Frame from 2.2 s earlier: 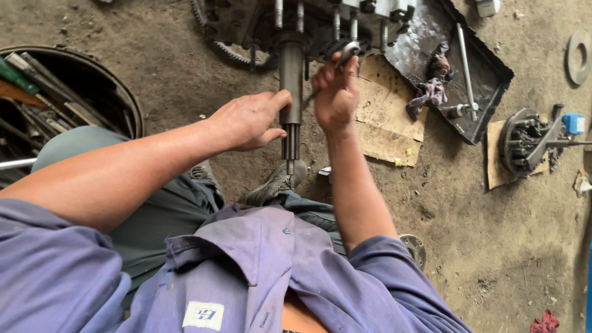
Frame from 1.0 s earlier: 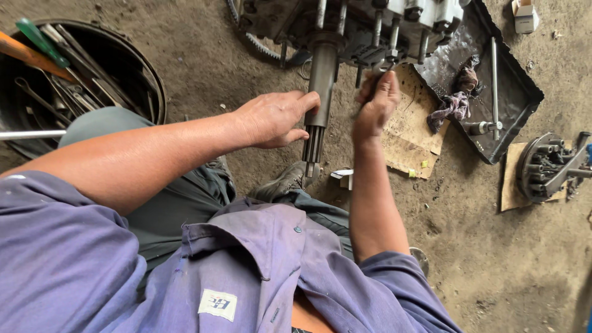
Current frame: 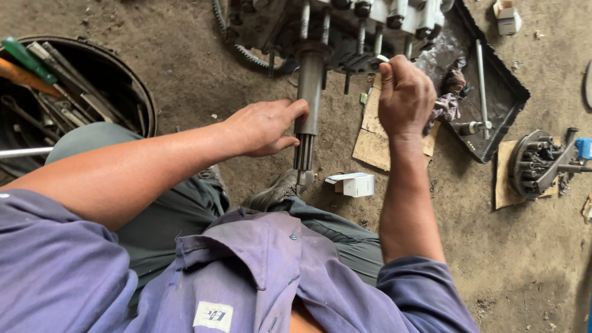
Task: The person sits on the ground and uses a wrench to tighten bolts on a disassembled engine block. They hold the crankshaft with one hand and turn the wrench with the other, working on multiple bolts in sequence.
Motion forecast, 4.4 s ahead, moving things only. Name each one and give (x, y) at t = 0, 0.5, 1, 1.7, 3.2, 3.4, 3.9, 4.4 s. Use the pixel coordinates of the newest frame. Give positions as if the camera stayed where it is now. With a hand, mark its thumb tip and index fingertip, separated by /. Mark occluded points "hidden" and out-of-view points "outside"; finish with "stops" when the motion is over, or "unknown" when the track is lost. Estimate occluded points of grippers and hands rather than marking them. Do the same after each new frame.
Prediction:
silver open-end wrench: (384, 60) (355, 76) (380, 61) (362, 82) (381, 59) (361, 66) (385, 65) (375, 65)
left hand: (295, 146)/(301, 115) (293, 144)/(298, 114) (293, 145)/(298, 114) (294, 144)/(299, 113) (296, 141)/(301, 107) (298, 143)/(312, 103) (299, 164)/(320, 110) (299, 162)/(319, 109)
right hand: (386, 62)/(392, 82) (374, 75)/(352, 79) (379, 62)/(386, 76) (379, 78)/(360, 80) (381, 59)/(377, 77) (375, 66)/(353, 72) (383, 68)/(390, 88) (381, 64)/(365, 76)

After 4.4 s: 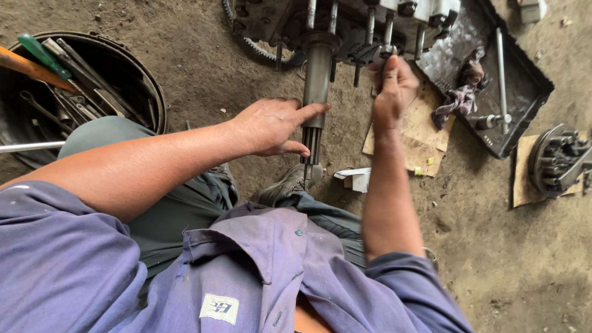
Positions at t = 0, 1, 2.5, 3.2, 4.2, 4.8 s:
silver open-end wrench: (386, 56) (385, 58) (371, 70) (397, 50) (395, 49) (366, 64)
right hand: (392, 55)/(375, 67) (390, 60)/(376, 75) (387, 72)/(366, 80) (393, 51)/(397, 77) (395, 52)/(402, 68) (380, 71)/(360, 75)

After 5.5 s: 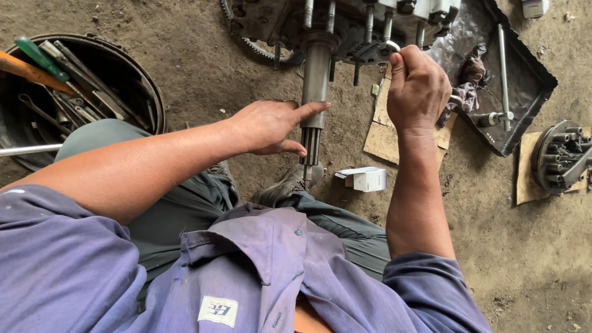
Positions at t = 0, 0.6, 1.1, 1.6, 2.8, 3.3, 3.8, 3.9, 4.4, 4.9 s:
silver open-end wrench: (394, 47) (377, 73) (397, 45) (396, 47) (392, 49) (368, 78) (386, 52) (393, 51) (391, 48) (389, 68)
right hand: (396, 51)/(400, 71) (387, 66)/(370, 75) (397, 47)/(404, 68) (399, 50)/(404, 72) (393, 52)/(394, 71) (383, 73)/(365, 79) (391, 55)/(399, 70) (394, 56)/(403, 71) (392, 53)/(385, 68) (391, 69)/(377, 77)

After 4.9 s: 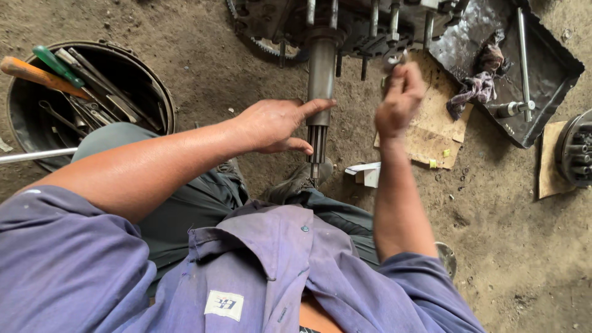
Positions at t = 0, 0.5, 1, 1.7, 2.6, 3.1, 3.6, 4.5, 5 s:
silver open-end wrench: (398, 61) (399, 37) (377, 50) (400, 39) (407, 48) (404, 37) (387, 60) (391, 44) (405, 50)
right hand: (400, 61)/(386, 70) (402, 39)/(408, 58) (389, 53)/(366, 58) (406, 43)/(410, 62) (410, 49)/(404, 69) (407, 40)/(406, 60) (394, 61)/(378, 70) (399, 46)/(381, 57) (408, 52)/(402, 70)

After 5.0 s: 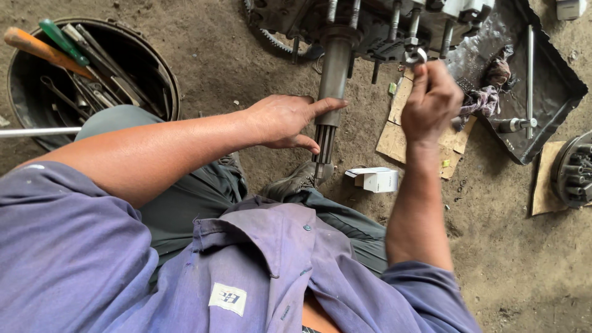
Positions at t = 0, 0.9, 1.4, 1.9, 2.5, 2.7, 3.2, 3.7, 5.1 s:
silver open-end wrench: (418, 57) (390, 59) (418, 41) (407, 50) (422, 47) (420, 40) (404, 49) (423, 54) (421, 50)
right hand: (421, 59)/(413, 77) (400, 68)/(381, 73) (423, 46)/(432, 68) (413, 52)/(396, 64) (426, 52)/(428, 75) (424, 44)/(433, 67) (414, 55)/(391, 63) (424, 58)/(421, 78) (429, 56)/(438, 73)

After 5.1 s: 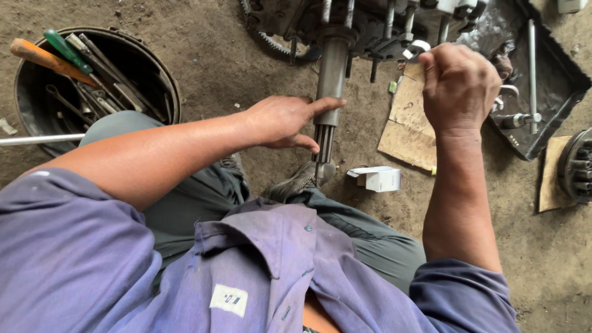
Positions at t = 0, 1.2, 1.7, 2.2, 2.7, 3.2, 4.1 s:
silver open-end wrench: (419, 48) (400, 46) (416, 56) (412, 42) (419, 59) (415, 43) (397, 69)
right hand: (427, 54)/(436, 70) (405, 48)/(387, 60) (423, 58)/(417, 76) (415, 46)/(422, 66) (419, 64)/(414, 79) (419, 47)/(424, 64) (405, 66)/(391, 76)

